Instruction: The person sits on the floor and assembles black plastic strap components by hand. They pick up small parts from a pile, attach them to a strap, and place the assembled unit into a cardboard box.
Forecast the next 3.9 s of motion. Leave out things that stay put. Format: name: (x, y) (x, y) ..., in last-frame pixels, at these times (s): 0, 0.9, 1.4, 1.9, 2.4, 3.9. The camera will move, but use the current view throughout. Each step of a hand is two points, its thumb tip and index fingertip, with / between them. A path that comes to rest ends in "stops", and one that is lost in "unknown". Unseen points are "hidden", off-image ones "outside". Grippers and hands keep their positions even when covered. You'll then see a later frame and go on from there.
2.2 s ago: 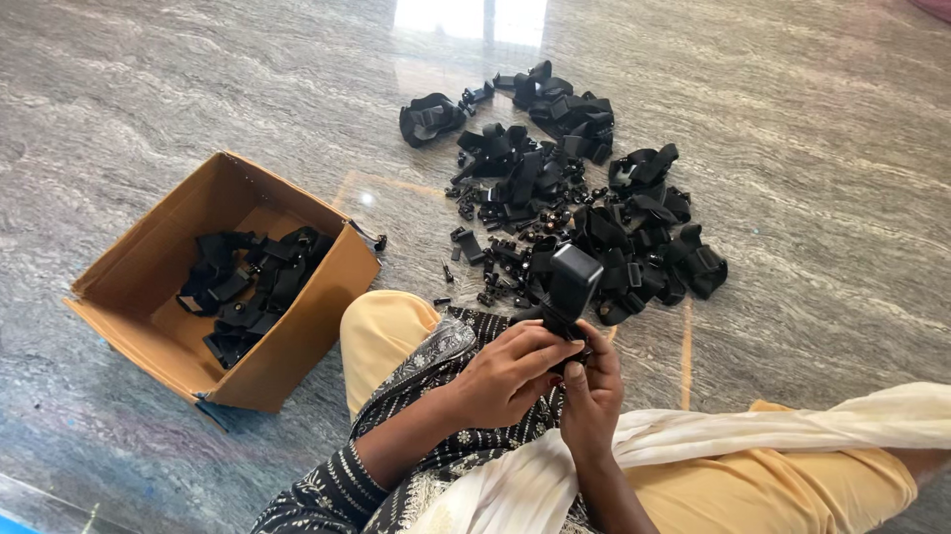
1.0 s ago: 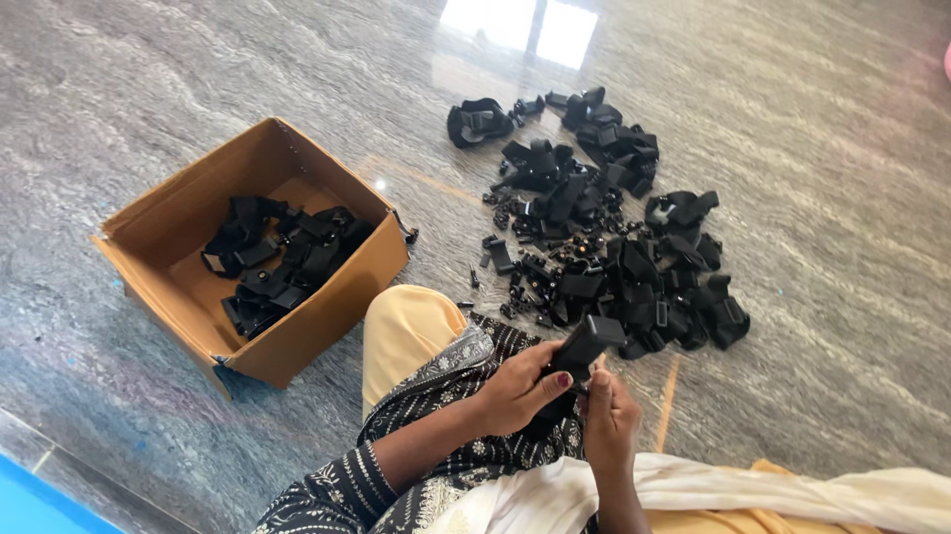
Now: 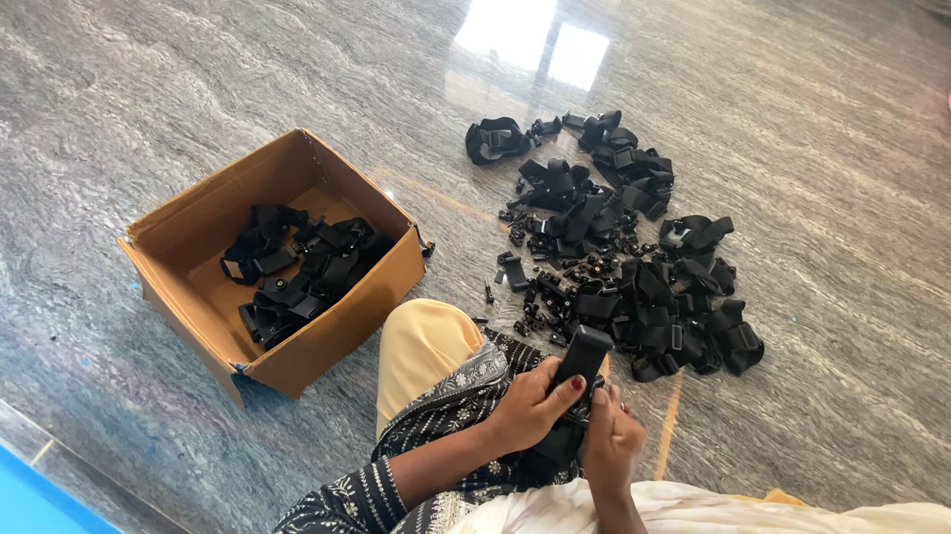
black phone clamp with strap mount: (571, 398) (567, 398) (566, 387) (577, 375) (572, 372) (578, 389)
left hand: (580, 383)/(574, 383) (570, 378)/(578, 381) (569, 358)/(580, 369) (571, 342)/(571, 369) (559, 339)/(579, 360) (574, 382)/(590, 380)
right hand: (605, 394)/(590, 431) (594, 393)/(587, 429) (592, 384)/(590, 421) (605, 371)/(598, 411) (599, 377)/(598, 411) (603, 392)/(597, 422)

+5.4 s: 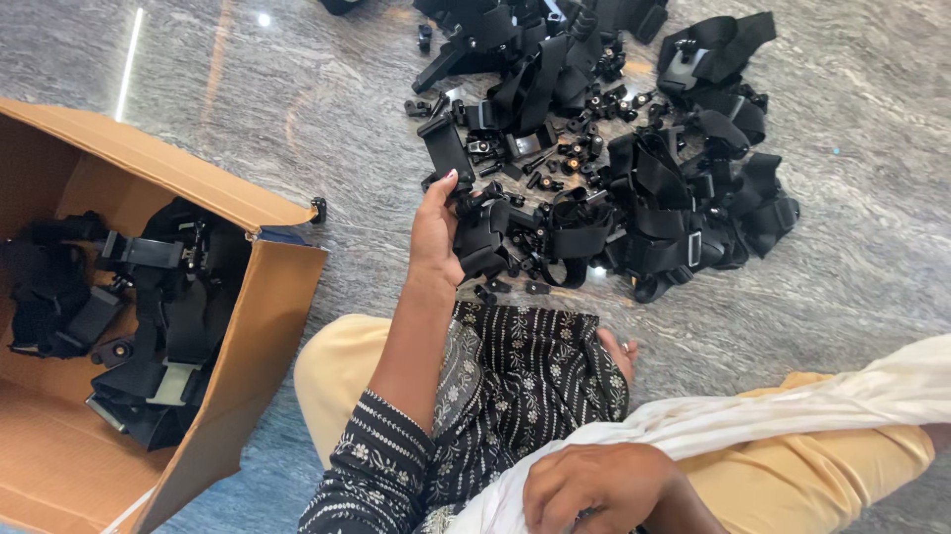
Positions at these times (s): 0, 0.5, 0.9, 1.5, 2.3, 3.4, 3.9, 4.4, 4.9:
black phone clamp with strap mount: (467, 196) (456, 209) (455, 202) (453, 200) stops
bundled black strap: (576, 237) (576, 237) (576, 237) (576, 237) (602, 239) stops
left hand: (451, 174)/(463, 182) (443, 179)/(453, 185) (443, 175)/(455, 181) (443, 176)/(457, 185) (443, 178)/(456, 187) (448, 189)/(449, 186) stops
right hand: outside outside/(571, 531) (666, 531)/(651, 504) (637, 330)/(641, 332) (557, 291)/(573, 259) (547, 263)/(566, 230) (526, 239)/(544, 219) (548, 253)/(546, 242) (553, 248)/(551, 236)

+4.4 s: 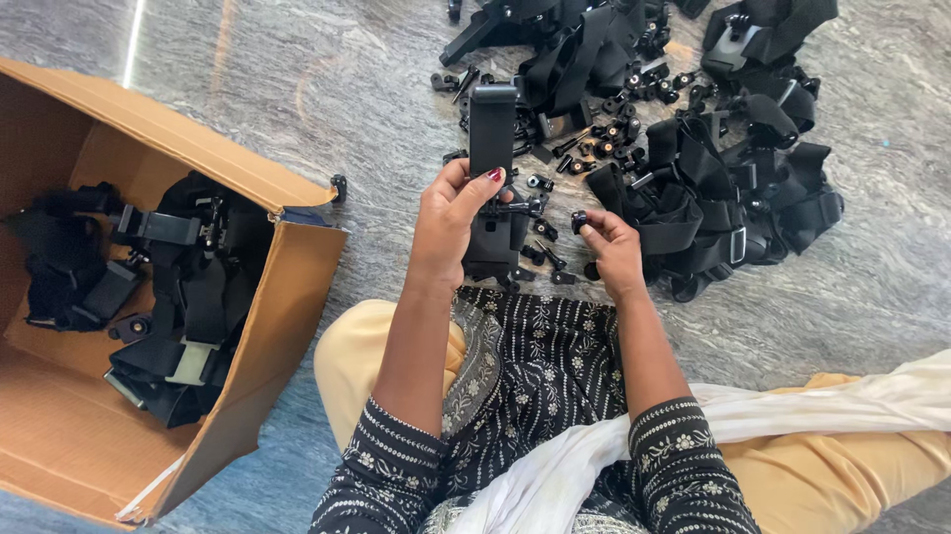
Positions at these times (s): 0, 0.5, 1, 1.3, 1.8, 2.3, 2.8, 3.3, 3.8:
black phone clamp with strap mount: (492, 178) (487, 176) (470, 172) stops
small black adapter with screw: (560, 273) (560, 273) (560, 273) (560, 273) (560, 273) (554, 269) (544, 262) (550, 261) (555, 272)
left hand: (495, 177)/(495, 170) (491, 175)/(491, 167) (471, 164)/(472, 161) (467, 159)/(468, 158) (465, 157)/(467, 154) (464, 158)/(468, 157) stops
right hand: (584, 228)/(583, 214) (592, 224)/(591, 208) (594, 225)/(590, 211) (590, 225)/(587, 213) (588, 230)/(589, 216) (543, 271)/(545, 250) (532, 265)/(543, 250) (542, 260)/(549, 249) (573, 267)/(561, 256)

